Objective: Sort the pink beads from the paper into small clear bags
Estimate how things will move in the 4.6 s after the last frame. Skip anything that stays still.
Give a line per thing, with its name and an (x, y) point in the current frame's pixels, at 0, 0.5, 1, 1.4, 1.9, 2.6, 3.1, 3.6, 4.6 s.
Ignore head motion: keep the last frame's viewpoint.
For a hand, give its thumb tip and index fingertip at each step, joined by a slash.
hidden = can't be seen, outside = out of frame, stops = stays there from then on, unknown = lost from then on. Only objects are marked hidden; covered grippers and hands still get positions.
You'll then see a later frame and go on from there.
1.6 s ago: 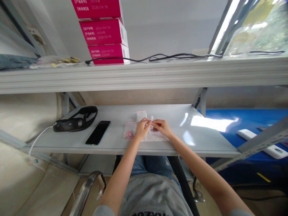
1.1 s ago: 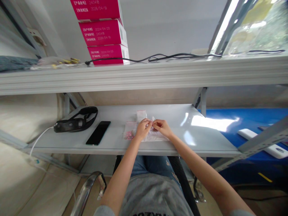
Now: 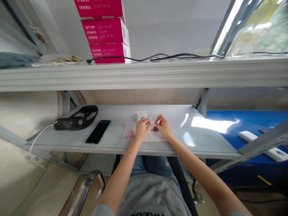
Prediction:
small clear zip bag: (152, 121) (152, 119) (153, 119) (153, 119) (153, 118) (155, 118) (156, 115) (154, 118) (143, 114)
left hand: (150, 123)/(151, 124) (146, 122)/(149, 119) (149, 122)/(149, 117) (148, 122)/(149, 117) (148, 121)/(149, 117) (150, 119)/(145, 111) (155, 122)/(154, 115) (155, 115)/(156, 116) (147, 120)/(147, 113)
right hand: (157, 122)/(155, 121) (157, 119)/(156, 122) (155, 119)/(156, 121) (156, 118)/(157, 121) (156, 118)/(154, 119) (160, 114)/(155, 117) (162, 114)/(161, 121) (159, 115)/(162, 123) (151, 124)/(152, 126)

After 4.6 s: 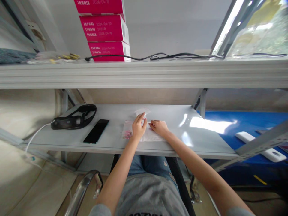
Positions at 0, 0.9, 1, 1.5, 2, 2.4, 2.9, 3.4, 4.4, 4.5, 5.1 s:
small clear zip bag: (128, 129) (128, 129) (128, 129) (128, 129) (128, 129) (130, 128) (134, 122) (143, 117) (148, 120) (149, 121) (151, 121)
left hand: (146, 120)/(146, 113) (148, 122)/(146, 115) (148, 122)/(146, 116) (148, 122)/(147, 117) (128, 122)/(128, 119) (131, 133)/(132, 132) (132, 119)/(134, 119) (145, 115)/(141, 113) (152, 122)/(152, 122) (152, 123)/(152, 122) (151, 124)/(152, 125)
right hand: (150, 124)/(151, 126) (151, 123)/(152, 124) (155, 119)/(154, 121) (163, 128)/(162, 127) (164, 130)/(161, 129) (160, 124)/(158, 123) (155, 122)/(153, 122) (156, 120)/(155, 123) (153, 121)/(153, 124) (153, 122)/(153, 124) (156, 124)/(156, 127)

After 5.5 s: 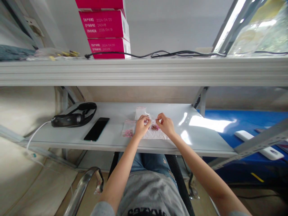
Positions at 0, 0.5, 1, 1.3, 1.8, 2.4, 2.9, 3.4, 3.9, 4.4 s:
small clear zip bag: (152, 119) (152, 118) (152, 116) (153, 116) (153, 118) (152, 119) (151, 117) (146, 116) (147, 116) (145, 114)
left hand: (150, 120)/(150, 121) (149, 118)/(148, 115) (152, 120)/(147, 111) (154, 125)/(147, 111) (151, 123)/(153, 116) (148, 122)/(150, 118) (143, 118)/(144, 115) (141, 118)/(142, 114) stops
right hand: (158, 120)/(157, 119) (157, 118)/(156, 119) (158, 115)/(154, 116) (160, 114)/(160, 118) (158, 115)/(159, 121) (157, 116)/(159, 122) (157, 115)/(160, 121) (149, 122)/(150, 125) (149, 122)/(151, 123) (149, 122)/(150, 123)

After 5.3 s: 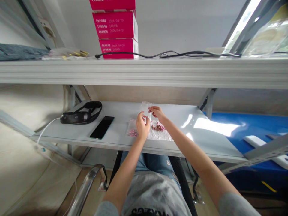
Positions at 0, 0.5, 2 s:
left hand: (147, 118)/(144, 112) (151, 123)/(149, 118) (140, 115)/(141, 118)
right hand: (149, 109)/(149, 111) (149, 113)/(149, 113) (164, 119)/(162, 116)

